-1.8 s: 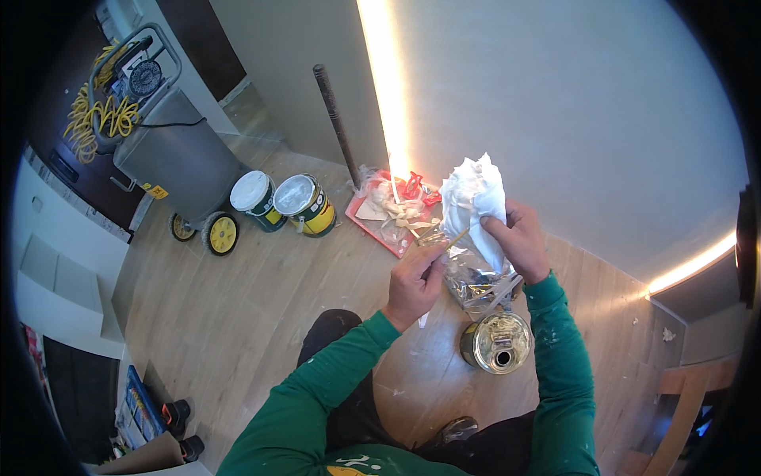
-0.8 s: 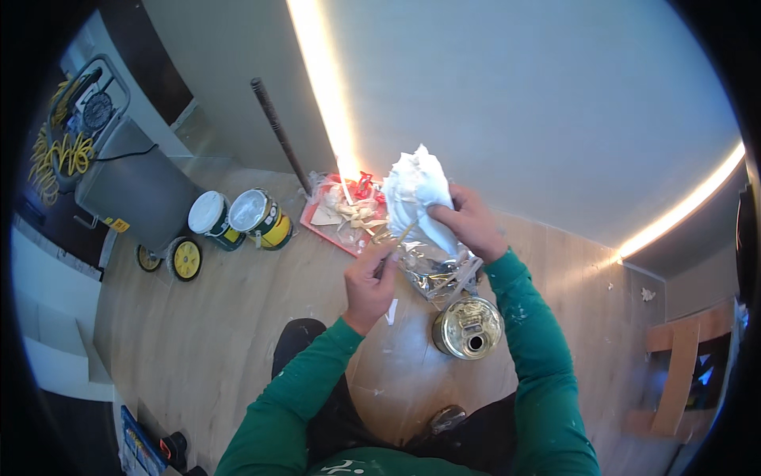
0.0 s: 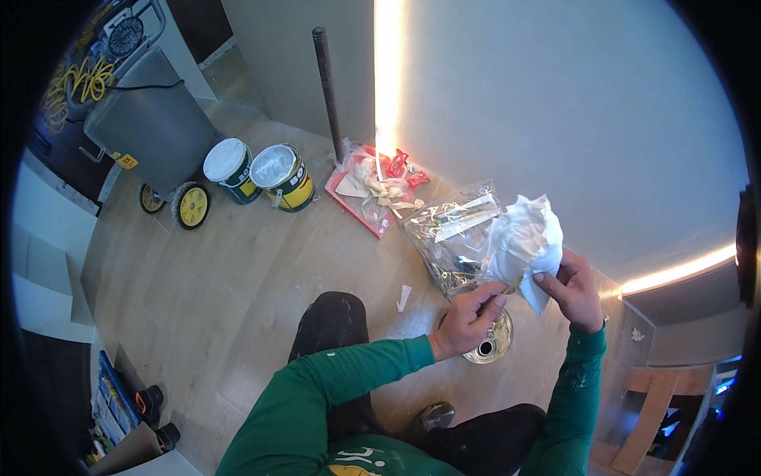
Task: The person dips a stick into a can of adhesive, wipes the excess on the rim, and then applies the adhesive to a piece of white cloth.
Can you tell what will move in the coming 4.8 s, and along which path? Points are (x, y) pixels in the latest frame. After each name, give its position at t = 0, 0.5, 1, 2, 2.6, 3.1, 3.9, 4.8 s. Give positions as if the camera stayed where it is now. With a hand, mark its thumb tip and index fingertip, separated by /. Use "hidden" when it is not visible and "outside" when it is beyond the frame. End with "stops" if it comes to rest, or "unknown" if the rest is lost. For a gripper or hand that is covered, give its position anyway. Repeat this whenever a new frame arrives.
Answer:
white cloth: (524, 244) (558, 275) (526, 271) (526, 270) (514, 263) (533, 264) (531, 266) (539, 274)
thin wooden brush stick: (504, 292) (520, 339) (505, 326) (496, 310) (479, 286) (496, 282) (502, 278) (507, 292)
left hand: (500, 301)/(507, 294) (512, 340)/(525, 343) (495, 333)/(506, 329) (487, 318)/(496, 315) (464, 285)/(479, 279) (478, 284)/(490, 275) (479, 288)/(486, 277) (488, 305)/(496, 294)
right hand: (538, 276)/(533, 259) (553, 308)/(558, 289) (537, 304)/(535, 286) (537, 291)/(530, 277) (527, 283)/(511, 263) (547, 285)/(529, 272) (553, 295)/(536, 270) (574, 279)/(553, 260)

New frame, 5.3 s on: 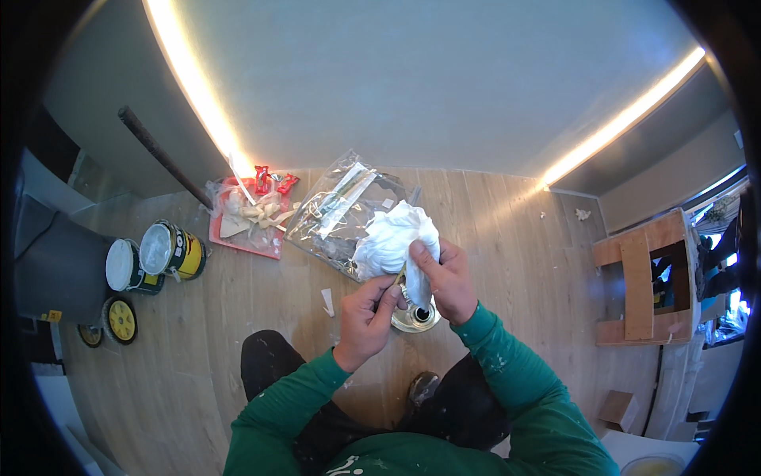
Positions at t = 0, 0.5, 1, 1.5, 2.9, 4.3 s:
white cloth: (397, 243) (401, 234) (417, 227) (409, 221) (427, 227) (417, 243)
thin wooden brush stick: (397, 281) (398, 275) (409, 276) (402, 282) (405, 262) (414, 277)
right hand: (417, 246)/(402, 243) (427, 244)/(412, 235) (431, 248)/(430, 231) (434, 251)/(424, 225) (462, 234)/(441, 223) (450, 249)/(434, 229)

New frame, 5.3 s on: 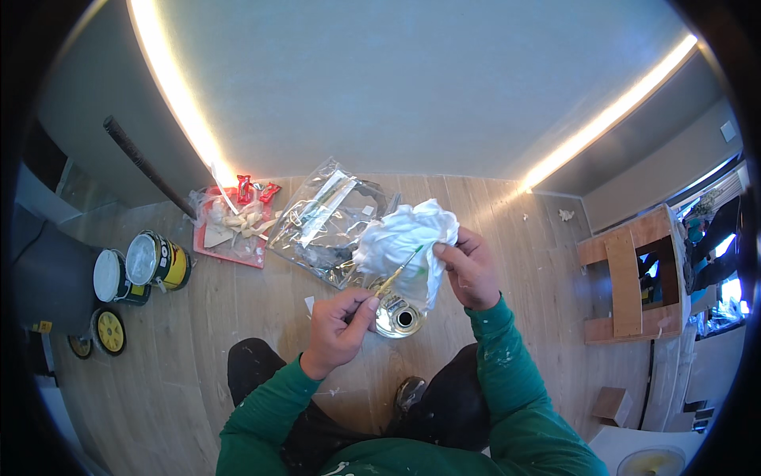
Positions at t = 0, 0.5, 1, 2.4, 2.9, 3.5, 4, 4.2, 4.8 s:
white cloth: (408, 244) (392, 256) (392, 258) (420, 239) (393, 262) (416, 249) (490, 342) (484, 380) (483, 398)
thin wooden brush stick: (392, 278) (393, 280) (392, 285) (391, 280) (390, 284) (390, 281) (364, 270) (377, 272) (394, 276)
left hand: (373, 302)/(378, 303) (377, 301)/(379, 301) (376, 304)/(379, 301) (374, 302)/(377, 299) (375, 303)/(378, 302) (372, 300)/(379, 304) (355, 281)/(368, 288) (379, 292)/(389, 296) (407, 291)/(408, 278)
right hand: (442, 248)/(430, 232) (433, 255)/(413, 234) (424, 259)/(412, 244) (444, 241)/(434, 234) (421, 261)/(409, 250) (445, 239)/(434, 232) (509, 375)/(497, 346) (492, 416)/(481, 391) (436, 306)/(429, 293)

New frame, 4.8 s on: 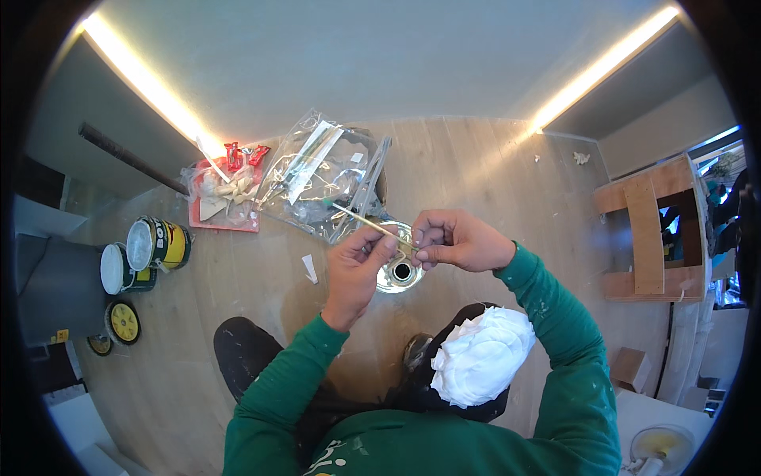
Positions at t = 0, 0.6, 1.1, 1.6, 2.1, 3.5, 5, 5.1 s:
thin wooden brush stick: (375, 226) (426, 213) (426, 220) (343, 26) (276, 241) (242, 220) stops
green and yellow metal can: (394, 258) (387, 255) (396, 263) (278, 167) (170, 199) (184, 194) stops
left hand: (391, 242)/(393, 227) (347, 269)/(380, 280) (348, 263)/(393, 253) (209, 217)/(251, 175) (133, 252)/(150, 200) (144, 244)/(165, 199) stops
right hand: (424, 257)/(417, 243) (435, 237)/(429, 233) (449, 241)/(438, 237) (393, 120)/(361, 95) (320, 299)/(289, 295) (269, 242)/(246, 225) stops

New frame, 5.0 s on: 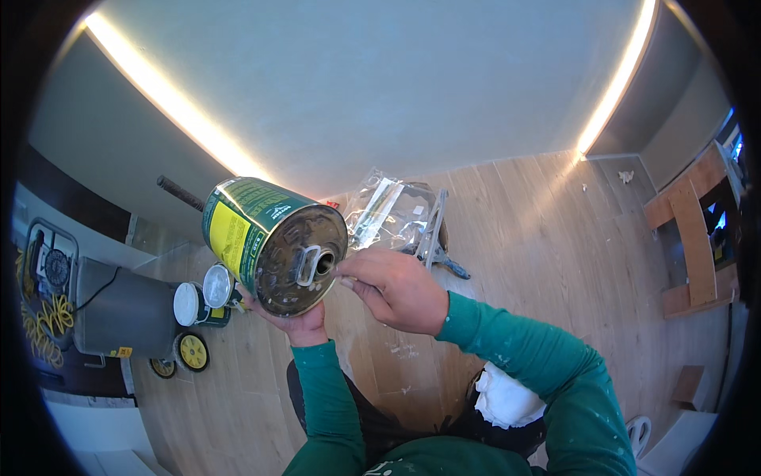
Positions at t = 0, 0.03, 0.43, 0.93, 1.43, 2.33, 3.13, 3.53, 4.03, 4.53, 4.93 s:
thin wooden brush stick: (334, 274) (334, 273) (331, 272) (335, 273) (364, 257) (357, 275) (352, 283) (345, 277) (359, 267) (363, 268) (360, 277)
left hand: (239, 289)/(258, 247) (238, 288)/(258, 247) (244, 289)/(264, 254) (254, 286)/(267, 257) (243, 290)/(259, 253) (239, 291)/(257, 249) (238, 290)/(257, 249) (239, 289)/(258, 249) stops
right hand: (358, 284)/(341, 270) (357, 285)/(340, 271) (353, 286)/(339, 272) (358, 292)/(350, 277) (382, 259)/(378, 249) (374, 285)/(371, 272) (369, 293)/(364, 279) (368, 292)/(363, 282) (375, 277)/(379, 262) (374, 281)/(378, 265) (369, 285)/(374, 271)

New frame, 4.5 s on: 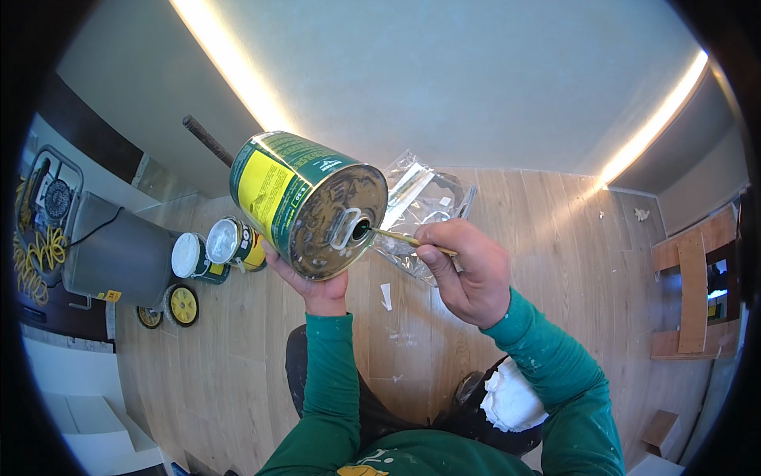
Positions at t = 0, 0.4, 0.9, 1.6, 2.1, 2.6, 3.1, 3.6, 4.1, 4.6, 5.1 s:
thin wooden brush stick: (409, 240) (404, 248) (407, 249) (407, 243) (408, 244) (385, 236) (389, 240) (391, 232) (429, 223) (409, 242) (406, 243)
right hand: (417, 256)/(425, 240) (411, 259)/(420, 245) (415, 259)/(422, 245) (417, 260)/(424, 248) (417, 258)/(421, 245) (398, 254)/(396, 241) (401, 252)/(399, 239) (404, 249)/(402, 239) (459, 220)/(451, 217) (431, 253)/(434, 248) (428, 255)/(428, 250)

